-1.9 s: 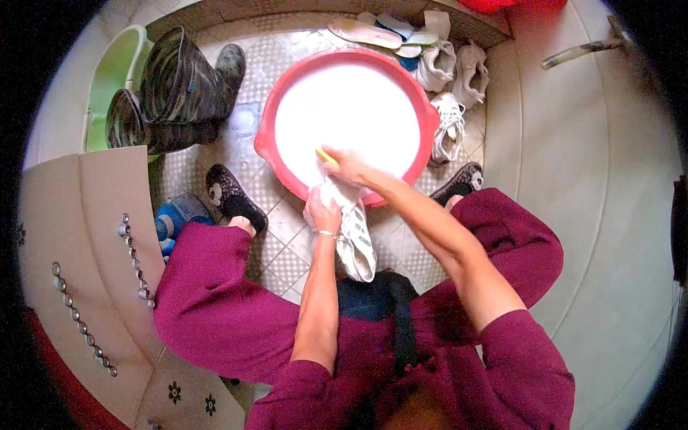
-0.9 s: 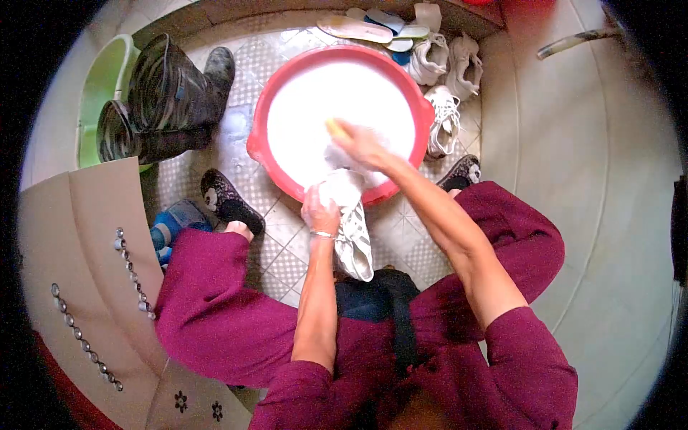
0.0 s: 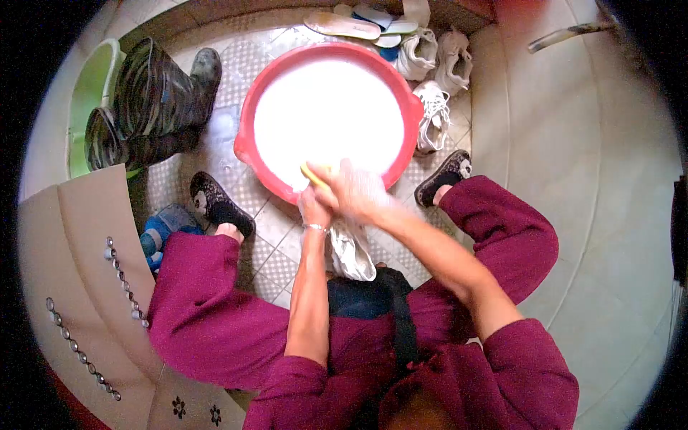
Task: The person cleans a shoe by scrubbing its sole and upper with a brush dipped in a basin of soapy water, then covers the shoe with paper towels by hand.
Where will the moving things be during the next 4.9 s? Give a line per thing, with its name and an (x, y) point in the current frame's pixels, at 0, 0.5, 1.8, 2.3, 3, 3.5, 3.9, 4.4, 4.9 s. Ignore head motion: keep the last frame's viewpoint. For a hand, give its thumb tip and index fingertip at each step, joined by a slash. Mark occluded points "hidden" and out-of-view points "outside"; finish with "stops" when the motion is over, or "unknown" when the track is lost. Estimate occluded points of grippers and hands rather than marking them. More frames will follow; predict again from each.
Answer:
white sneaker with loose tongue: (349, 236) (357, 234) (349, 217) (361, 224) (344, 234) (338, 230) (342, 233) (344, 211) (336, 234)
yellow scrub brush: (316, 178) (325, 175) (354, 118) (341, 146) (342, 184) (345, 215) (351, 194) (343, 254) (350, 228)
left hand: (332, 181)/(327, 182) (339, 183)/(335, 176) (325, 190)/(319, 177) (334, 186)/(329, 170) (338, 185)/(337, 175) (334, 185)/(331, 170) (345, 210)/(325, 173) (326, 194)/(319, 174) (322, 190)/(309, 180)
right hand: (323, 189)/(315, 162) (331, 191)/(326, 163) (347, 123)/(353, 103) (339, 155)/(339, 126) (345, 207)/(349, 170) (354, 233)/(354, 198) (359, 213)/(363, 176) (355, 270)/(351, 240) (353, 249)/(359, 210)

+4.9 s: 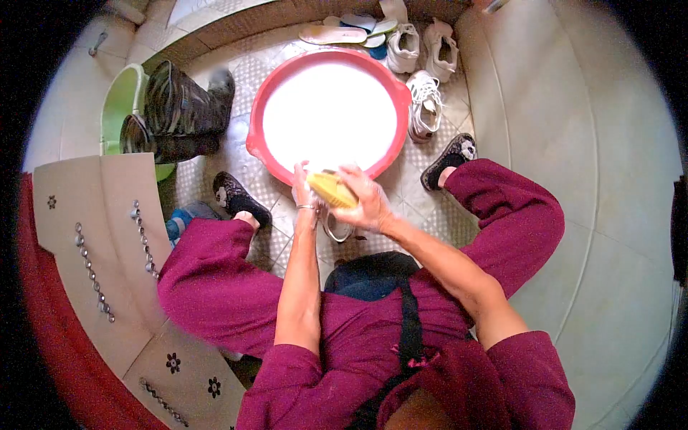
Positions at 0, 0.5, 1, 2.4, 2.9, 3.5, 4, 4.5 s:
white sneaker with loose tongue: (337, 213) (341, 210) (349, 182) (344, 189) (346, 187) (340, 180) (336, 175) (374, 158)
yellow scrub brush: (332, 190) (329, 179) (344, 167) (328, 178) (309, 151) (337, 146) (368, 158) (409, 193)
left hand: (320, 172)/(309, 166) (307, 170)/(331, 163) (339, 176)/(337, 163) (332, 178)/(330, 165) (333, 179)/(333, 170) (346, 177)/(346, 169) (336, 177)/(335, 165) (392, 177)/(393, 168)
right hand: (338, 210)/(338, 174) (338, 197)/(334, 159) (353, 184)/(356, 142) (336, 184)/(330, 159) (318, 164)/(320, 140) (334, 153)/(334, 132) (360, 162)/(364, 141) (389, 182)/(390, 172)

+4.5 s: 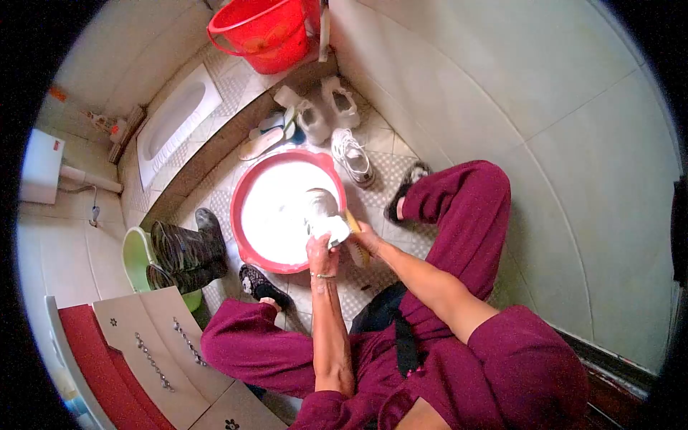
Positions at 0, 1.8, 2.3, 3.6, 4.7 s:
white sneaker with loose tongue: (330, 221) (380, 133) stops
yellow scrub brush: (356, 233) (362, 244) (360, 256) stops
white laced sneaker: (353, 157) (347, 152) (348, 170) (342, 258) (339, 249)
left hand: (328, 231)/(328, 224) (365, 259)/(353, 242) (332, 213)/(330, 209) (327, 264)/(315, 252) (328, 264)/(313, 260)
right hand: (342, 234)/(344, 225) (353, 154)/(355, 153) (353, 178)/(355, 172) (338, 267)/(332, 258) (332, 259)/(330, 258)

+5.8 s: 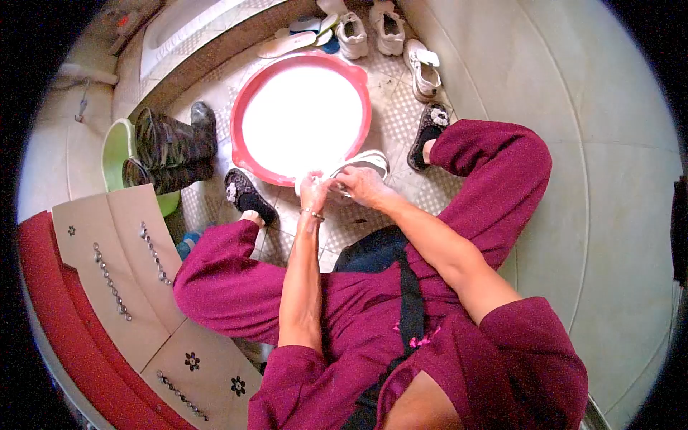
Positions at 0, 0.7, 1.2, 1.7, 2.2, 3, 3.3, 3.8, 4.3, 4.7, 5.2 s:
white laced sneaker: (349, 172) (327, 186) (325, 187) stops
left hand: (333, 180)/(324, 174) (328, 200)/(323, 173) (313, 188)/(309, 157) (314, 189)/(293, 160) (318, 190)/(303, 175) (317, 190)/(308, 188) (315, 191)/(306, 189) (304, 190)/(300, 191) (305, 196)/(300, 198) (306, 198)/(297, 202) (298, 202)/(297, 212)
right hand: (345, 186)/(345, 181) (331, 188)/(328, 189) (329, 190)/(323, 188) (316, 184)/(314, 189) (319, 188)/(315, 181) (322, 193)/(317, 185) (319, 192)/(314, 182) (308, 192)/(305, 187) (308, 196)/(311, 191) (309, 197)/(308, 192) (315, 195)/(319, 190)

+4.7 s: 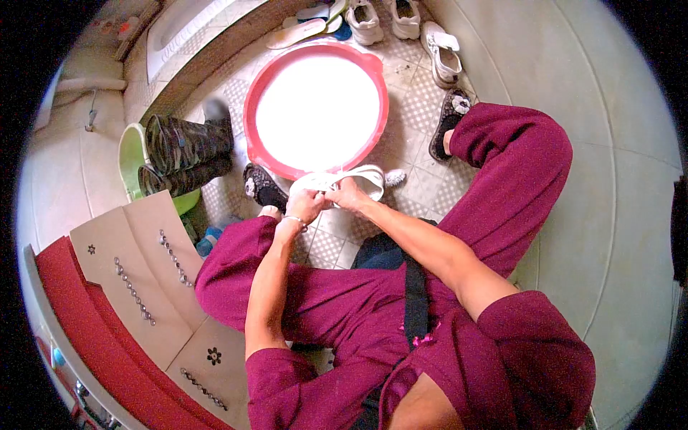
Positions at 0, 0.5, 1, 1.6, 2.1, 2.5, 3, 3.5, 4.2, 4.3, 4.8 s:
yellow scrub brush: (393, 177) (393, 177) (393, 177) (393, 177) (393, 177) (393, 177) (393, 177) (392, 176) (329, 123) (312, 134) (299, 151)
white laced sneaker: (339, 184) (339, 186) (333, 190) (318, 183) (311, 167) (321, 176) (327, 174) (330, 170) stops
left hand: (322, 194)/(315, 198) (315, 199)/(315, 208) (323, 199)/(327, 208) (340, 204)/(347, 210) (314, 171)/(323, 170) (317, 176)/(314, 168) (315, 174)/(315, 160) (318, 167)/(315, 154) (316, 168)/(311, 156) (317, 166)/(312, 156) (318, 158)/(310, 145)
right hand: (326, 195)/(324, 189) (331, 193)/(336, 187) (332, 184)/(333, 187) (340, 174)/(329, 174) (323, 168)/(315, 167) (324, 164)/(322, 171) (336, 151)/(341, 159) (379, 189)/(373, 180) (335, 146)/(328, 110) (316, 151)/(313, 118) (319, 159)/(297, 143)

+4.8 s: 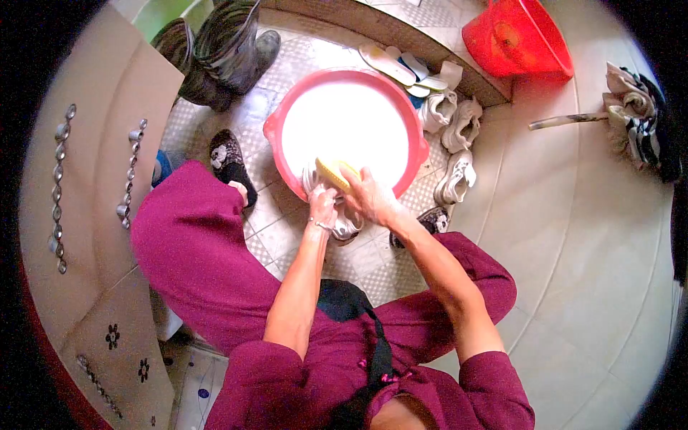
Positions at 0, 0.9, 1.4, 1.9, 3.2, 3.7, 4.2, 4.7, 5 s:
yellow scrub brush: (335, 175) (344, 173) (359, 165) (344, 190) (353, 190) (347, 180) (360, 200) (354, 221) (355, 217)
left hand: (338, 191)/(337, 173) (337, 196)/(337, 175) (343, 201)/(343, 182) (331, 195)/(331, 182) (340, 184)/(343, 179) (336, 192)/(339, 184) (344, 207)/(345, 193) (338, 201)/(342, 193) (342, 208)/(343, 193)
right hand: (351, 199)/(346, 169) (344, 193)/(344, 163) (354, 182)/(356, 156) (343, 208)/(349, 178) (353, 207)/(355, 177) (347, 202)/(354, 176) (358, 214)/(366, 189) (351, 230)/(360, 203) (354, 232)/(363, 206)

